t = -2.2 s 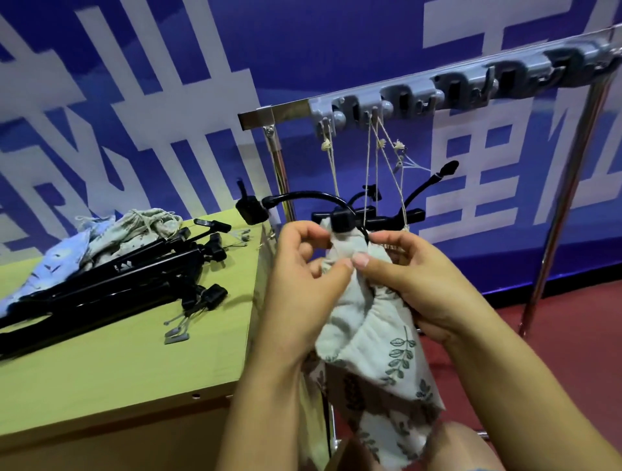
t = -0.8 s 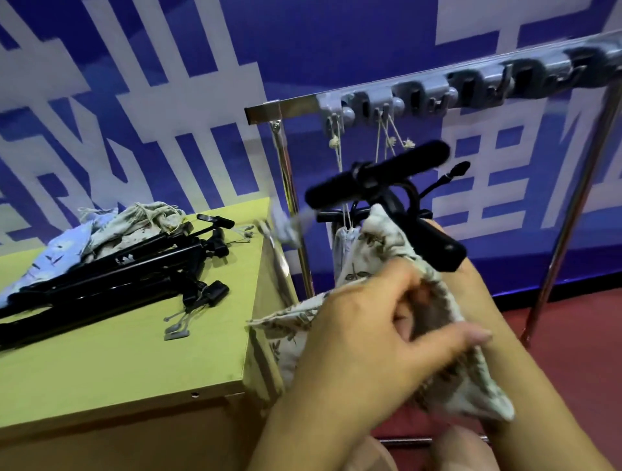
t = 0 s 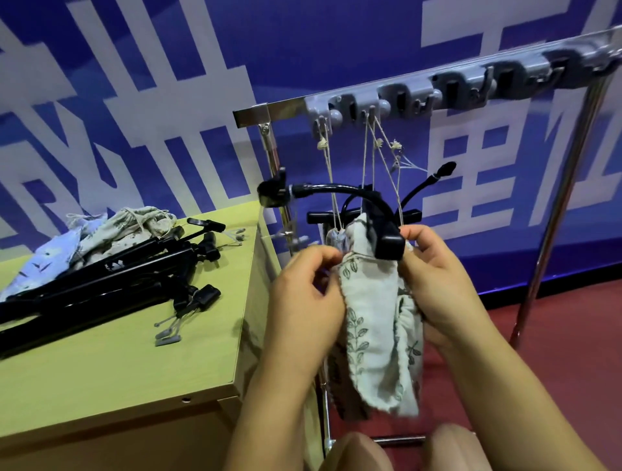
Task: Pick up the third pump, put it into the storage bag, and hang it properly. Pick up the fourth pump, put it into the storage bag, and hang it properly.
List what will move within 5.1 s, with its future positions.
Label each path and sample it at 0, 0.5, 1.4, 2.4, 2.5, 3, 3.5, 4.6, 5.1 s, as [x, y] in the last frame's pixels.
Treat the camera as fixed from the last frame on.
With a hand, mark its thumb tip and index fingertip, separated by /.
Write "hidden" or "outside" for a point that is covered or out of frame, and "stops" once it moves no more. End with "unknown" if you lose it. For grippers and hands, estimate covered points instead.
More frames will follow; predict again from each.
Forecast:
white leaf-print drawstring bag: [377, 325] [386, 359] [384, 367] [355, 300] [360, 312] [381, 300] [390, 303] [428, 238] hidden
black hand pump with hose: [383, 231] [327, 278] [354, 298] [339, 227] [346, 224] [355, 202] [399, 224] [431, 165] hidden
left hand: [342, 265]/[352, 258] [238, 229]/[239, 214] [354, 250]/[360, 245] [174, 191]/[188, 202] [156, 191]/[171, 205] [161, 211]/[157, 205] [403, 87]/[410, 79] [406, 79]/[401, 85] unknown
right hand: [384, 238]/[389, 240] [405, 225]/[408, 233] [350, 243]/[356, 275] [455, 181]/[479, 187] [476, 184]/[496, 184] [524, 159]/[519, 145] [403, 89]/[382, 100] [433, 79]/[437, 72] unknown

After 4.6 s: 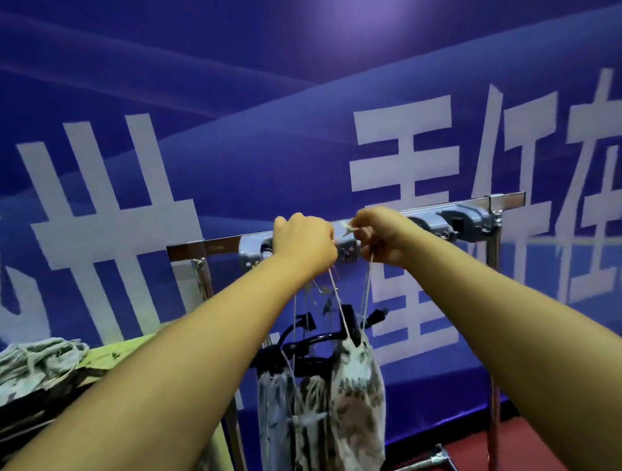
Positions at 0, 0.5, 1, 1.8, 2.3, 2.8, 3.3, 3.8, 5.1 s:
white leaf-print drawstring bag: [358, 408] hidden hidden hidden hidden hidden [355, 436] stops
black hand pump with hose: [350, 328] hidden hidden hidden hidden hidden [337, 358] stops
black hand pump with white logo: outside outside outside outside outside outside outside outside [319, 244]

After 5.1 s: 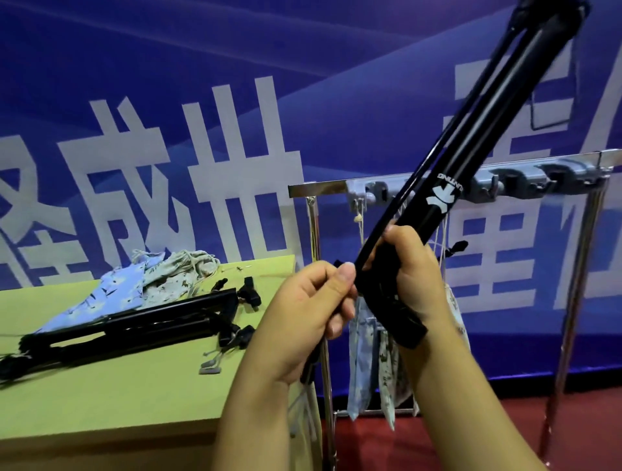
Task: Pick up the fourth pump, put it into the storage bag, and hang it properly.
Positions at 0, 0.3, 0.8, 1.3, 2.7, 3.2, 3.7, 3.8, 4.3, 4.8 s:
black hand pump with white logo: [471, 151] [459, 172] [487, 165] [457, 169] [372, 334] [385, 366] [353, 370] [349, 373] [363, 381] [366, 387]
left hand: [356, 271]/[357, 295] [342, 267]/[343, 294] [365, 273]/[368, 293] [368, 283]/[357, 290] [369, 247]/[364, 222] [381, 272]/[392, 229] [367, 307]/[373, 276] [345, 300]/[354, 296] [323, 294]/[327, 289] [323, 283]/[335, 278]
right hand: [376, 228]/[373, 248] [369, 237]/[375, 254] [384, 227]/[376, 231] [373, 213]/[375, 225] [412, 325]/[392, 359] [368, 240]/[354, 256] [342, 265]/[345, 276] [344, 267]/[344, 278] [339, 287]/[339, 286] [327, 279]/[321, 285]

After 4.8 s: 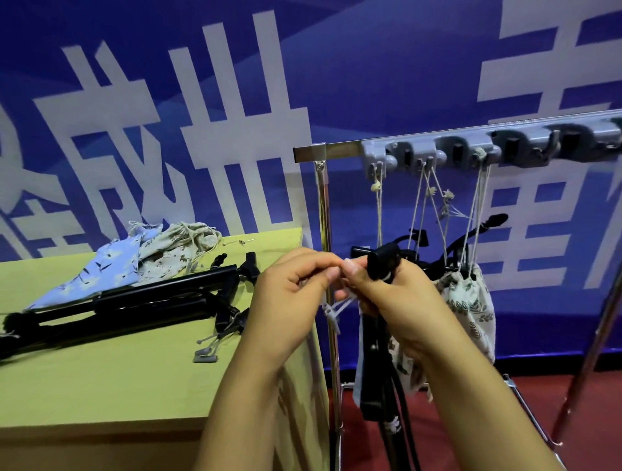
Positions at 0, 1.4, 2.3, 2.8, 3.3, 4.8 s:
black hand pump with white logo: [387, 398] [325, 307] [338, 363] outside outside outside
small metal inflation needle: hidden [250, 241] [284, 228] [318, 386] [328, 381] hidden
left hand: [334, 267]/[349, 261] [246, 241]/[242, 244] [276, 218]/[288, 217] [308, 420]/[329, 399] [316, 399]/[333, 390] [304, 394]/[324, 389]
right hand: [339, 263]/[332, 270] [299, 266]/[298, 271] [304, 284]/[303, 291] [328, 382]/[336, 386] [335, 379]/[330, 373] [303, 408]/[299, 381]

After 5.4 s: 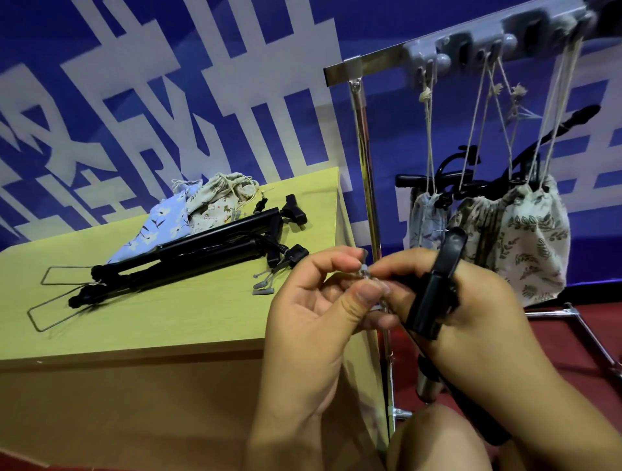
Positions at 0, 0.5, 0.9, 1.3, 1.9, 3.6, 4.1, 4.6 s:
black hand pump with white logo: [437, 374] [436, 339] [426, 293] [396, 236] [337, 191] hidden [542, 202] [511, 231]
blue floral drawstring bag: [160, 225] [160, 225] [160, 225] [160, 225] [156, 220] hidden [464, 273] [420, 272]
small metal inflation needle: [365, 272] [349, 174] hidden hidden hidden hidden hidden hidden
left hand: [389, 296]/[371, 271] [464, 276]/[441, 245] [402, 178]/[424, 187] [276, 59]/[316, 78] [195, 231]/[184, 230] unknown
right hand: [369, 301]/[361, 288] [353, 185]/[361, 194] [443, 198]/[419, 143] [356, 244]/[359, 215] [301, 203]/[306, 183] unknown

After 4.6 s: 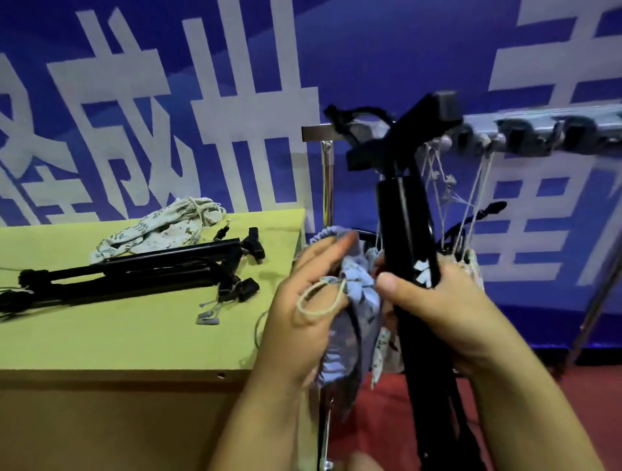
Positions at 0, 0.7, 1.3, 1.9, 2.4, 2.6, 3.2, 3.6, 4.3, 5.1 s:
black hand pump with white logo: [418, 296] [433, 291] hidden hidden [454, 242] [444, 242] [464, 249] [399, 276] [386, 277] [364, 277]
blue floral drawstring bag: [348, 320] [387, 365] hidden hidden [396, 352] [396, 359] [382, 298] [399, 347] [384, 345] [366, 328]
left hand: [353, 286]/[358, 232] [365, 283]/[368, 251] unknown
right hand: [365, 289]/[369, 270] [382, 290]/[392, 288] unknown

